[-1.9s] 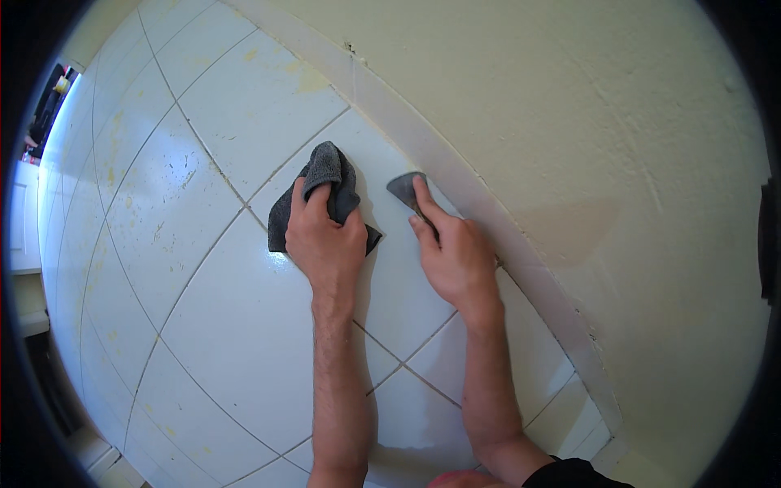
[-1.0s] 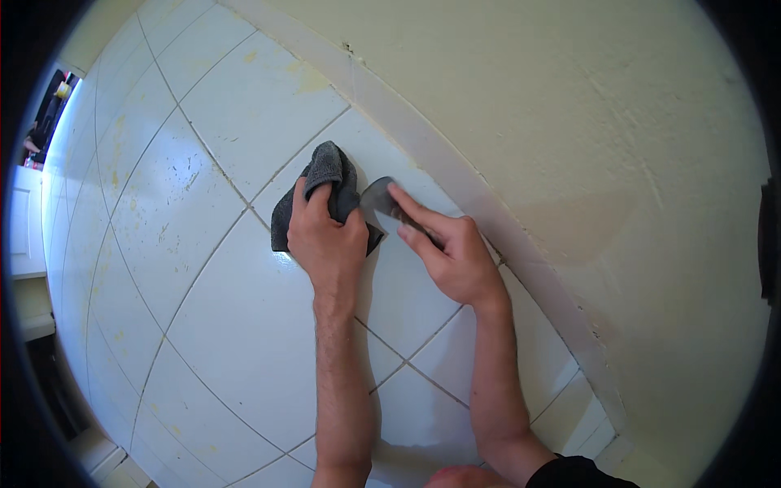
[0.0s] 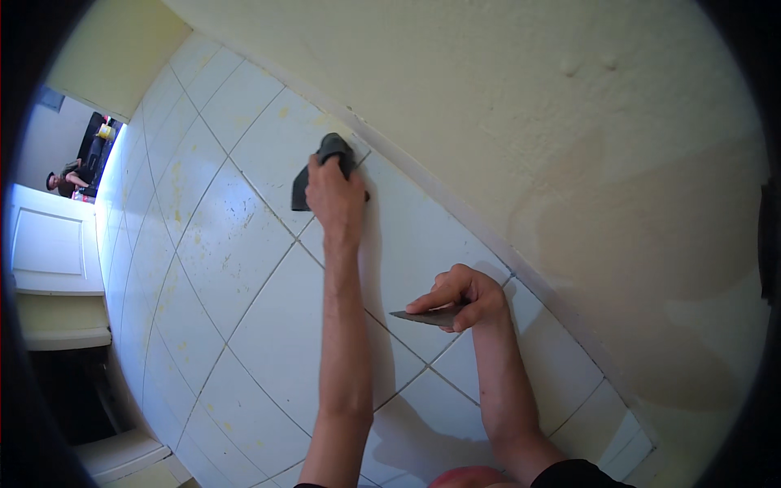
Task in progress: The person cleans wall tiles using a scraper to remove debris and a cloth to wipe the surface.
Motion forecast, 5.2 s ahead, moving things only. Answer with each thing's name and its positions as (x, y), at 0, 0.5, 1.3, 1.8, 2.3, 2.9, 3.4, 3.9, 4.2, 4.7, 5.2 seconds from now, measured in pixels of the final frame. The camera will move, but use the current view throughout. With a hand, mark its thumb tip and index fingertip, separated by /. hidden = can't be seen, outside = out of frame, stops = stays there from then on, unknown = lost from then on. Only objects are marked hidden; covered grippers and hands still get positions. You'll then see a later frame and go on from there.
dark gray cloth: (327, 165) (384, 210) (353, 212) (341, 212) (338, 218) (389, 221) (379, 230) (370, 223) (364, 217) (406, 238) (402, 229)
metal scraper: (432, 317) (442, 325) (456, 301) (478, 308) (481, 297) (481, 297) (481, 297) (478, 299) (481, 297) (483, 294) (487, 293)
left hand: (349, 172)/(342, 167) (414, 240)/(413, 223) (384, 234)/(379, 220) (365, 227)/(358, 208) (366, 233)/(361, 218) (421, 239)/(417, 220) (402, 249)/(405, 230) (385, 242)/(387, 218) (389, 237)/(386, 219) (420, 262)/(428, 245) (417, 257)/(427, 239)
right hand: (452, 329)/(402, 307) (463, 340)/(411, 318) (485, 325)/(424, 295) (501, 329)/(439, 298) (503, 320)/(449, 286) (503, 323)/(450, 284) (503, 318)/(448, 283) (506, 313)/(446, 284) (509, 314)/(448, 283) (510, 312)/(453, 283) (512, 313)/(455, 276)

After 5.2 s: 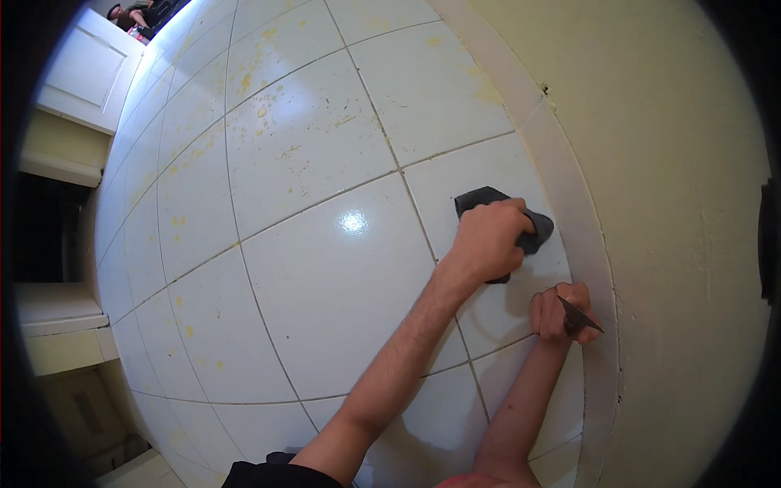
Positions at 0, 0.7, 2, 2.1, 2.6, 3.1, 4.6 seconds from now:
dark gray cloth: (504, 217) (486, 190) (524, 228) (521, 221) (493, 156) (431, 165) (446, 157)
metal scraper: (576, 318) (570, 319) (552, 351) (551, 349) (538, 338) (550, 287) (534, 220)
left hand: (506, 251)/(520, 239) (494, 215)/(499, 197) (524, 263)/(534, 252) (522, 251)/(531, 241) (502, 175)/(504, 159) (438, 166)/(432, 146) (447, 188)/(457, 169)
right hand: (576, 344)/(571, 292) (570, 350)/(557, 299) (573, 362)/(540, 331) (569, 361)/(530, 327) (560, 357)/(519, 316) (551, 333)/(524, 260) (533, 244)/(540, 220)

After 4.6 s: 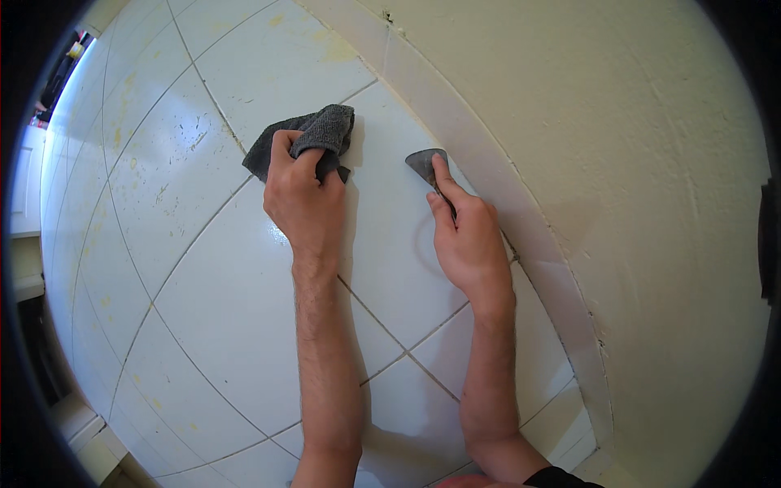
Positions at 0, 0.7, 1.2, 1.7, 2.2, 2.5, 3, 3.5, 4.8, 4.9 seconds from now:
metal scraper: (431, 171) (428, 170) (430, 164) (432, 161) (422, 165) (425, 173) (426, 162) (424, 160) (411, 159) (408, 172)
right hand: (436, 200)/(439, 169) (434, 194)/(436, 167) (435, 191)/(438, 163) (443, 180)/(445, 160) (437, 183)/(438, 160) (440, 190)/(440, 170) (436, 185)/(438, 164) (437, 186)/(438, 166) (421, 187)/(423, 163) (422, 190)/(423, 166)

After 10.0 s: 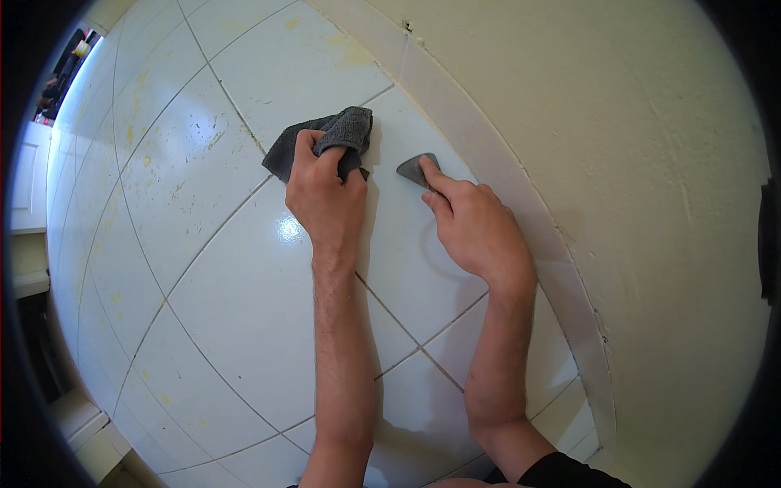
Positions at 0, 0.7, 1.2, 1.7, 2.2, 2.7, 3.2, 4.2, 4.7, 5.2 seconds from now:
metal scraper: (420, 172) (423, 176) (430, 175) (428, 166) (431, 177) (437, 177) (440, 175) (444, 176) (439, 164) (442, 173)
right hand: (435, 197)/(434, 171) (436, 193)/(434, 169) (443, 194)/(441, 166) (440, 192)/(440, 167) (443, 191)/(446, 163) (447, 194)/(448, 166) (450, 199)/(451, 171) (459, 203)/(459, 176) (452, 191)/(455, 163) (453, 201)/(455, 175)

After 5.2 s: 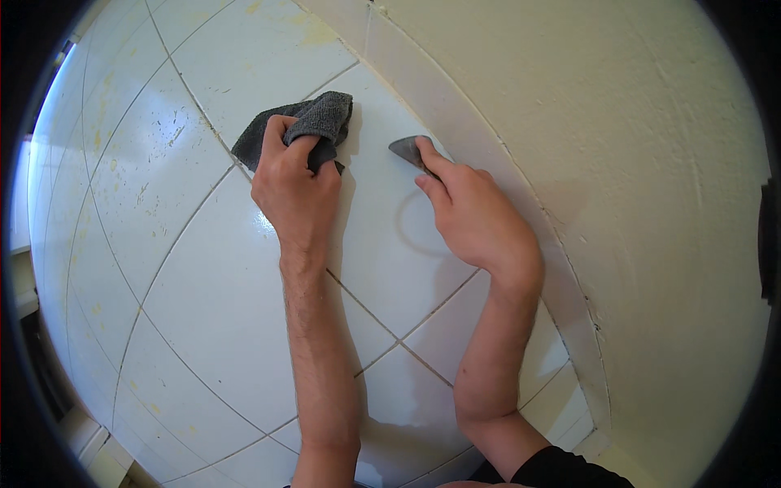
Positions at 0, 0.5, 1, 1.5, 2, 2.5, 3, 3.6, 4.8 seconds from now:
dark gray cloth: (300, 127) (301, 127) (298, 128) (300, 127) (300, 129) (298, 130) (300, 127) (298, 129) (361, 134)
metal scraper: (412, 154) (427, 161) (428, 164) (416, 151) (424, 162) (411, 149) (416, 149) (412, 153) (458, 293)
left hand: (314, 161)/(318, 139) (314, 159)/(318, 139) (311, 158)/(316, 140) (311, 157)/(317, 137) (312, 162)/(316, 140) (313, 162)/(316, 141) (315, 162)/(319, 141) (313, 161)/(317, 138) (383, 161)/(390, 148)
right hand: (426, 184)/(427, 156) (439, 187)/(439, 160) (438, 191)/(440, 157) (422, 181)/(427, 146) (437, 190)/(438, 152) (424, 179)/(427, 142) (423, 175)/(427, 141) (424, 177)/(428, 144) (510, 354)/(481, 262)

